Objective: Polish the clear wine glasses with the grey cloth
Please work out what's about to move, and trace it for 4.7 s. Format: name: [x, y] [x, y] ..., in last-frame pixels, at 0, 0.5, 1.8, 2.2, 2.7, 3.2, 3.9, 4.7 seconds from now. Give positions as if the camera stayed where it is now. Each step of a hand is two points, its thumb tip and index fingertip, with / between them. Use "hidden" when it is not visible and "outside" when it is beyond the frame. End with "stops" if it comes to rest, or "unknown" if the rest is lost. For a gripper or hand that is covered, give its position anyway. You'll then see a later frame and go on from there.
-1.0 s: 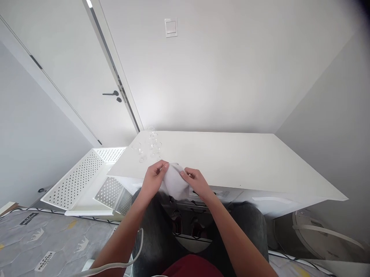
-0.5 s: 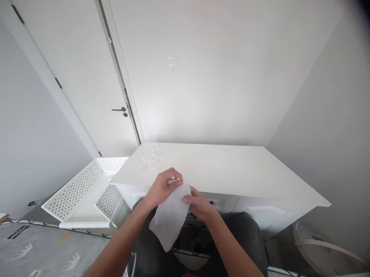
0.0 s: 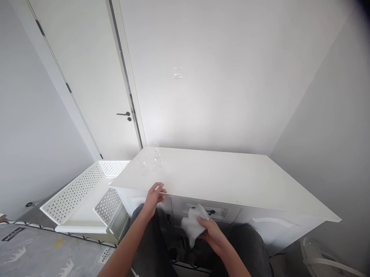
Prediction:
grey cloth: [194, 223] [216, 206] [198, 151] [197, 151] [198, 152] [200, 151] [211, 151] [204, 149]
clear wine glass: [159, 163] [159, 163] [190, 151] [191, 152] [193, 152] [193, 153] [205, 150] [199, 151]
left hand: [163, 183]/[164, 185] [157, 165]/[159, 166] [193, 151]/[192, 149] [194, 152]/[193, 150] [197, 154]/[196, 150] [197, 154]/[195, 150] [197, 153]/[197, 155] [198, 154]/[198, 159]
right hand: [198, 214]/[195, 214] [222, 201]/[221, 196] [199, 149]/[197, 146] [198, 150]/[196, 147] [201, 149]/[197, 148] [203, 148]/[200, 147] [212, 146]/[210, 148] [209, 146]/[205, 146]

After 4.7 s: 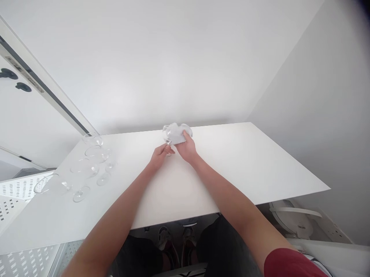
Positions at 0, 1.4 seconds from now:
grey cloth: [178, 134] [172, 138]
clear wine glass: [171, 138] [169, 146]
left hand: [170, 145]/[171, 152] [176, 151]/[171, 158]
right hand: [186, 129]/[179, 129] [173, 148]/[175, 132]

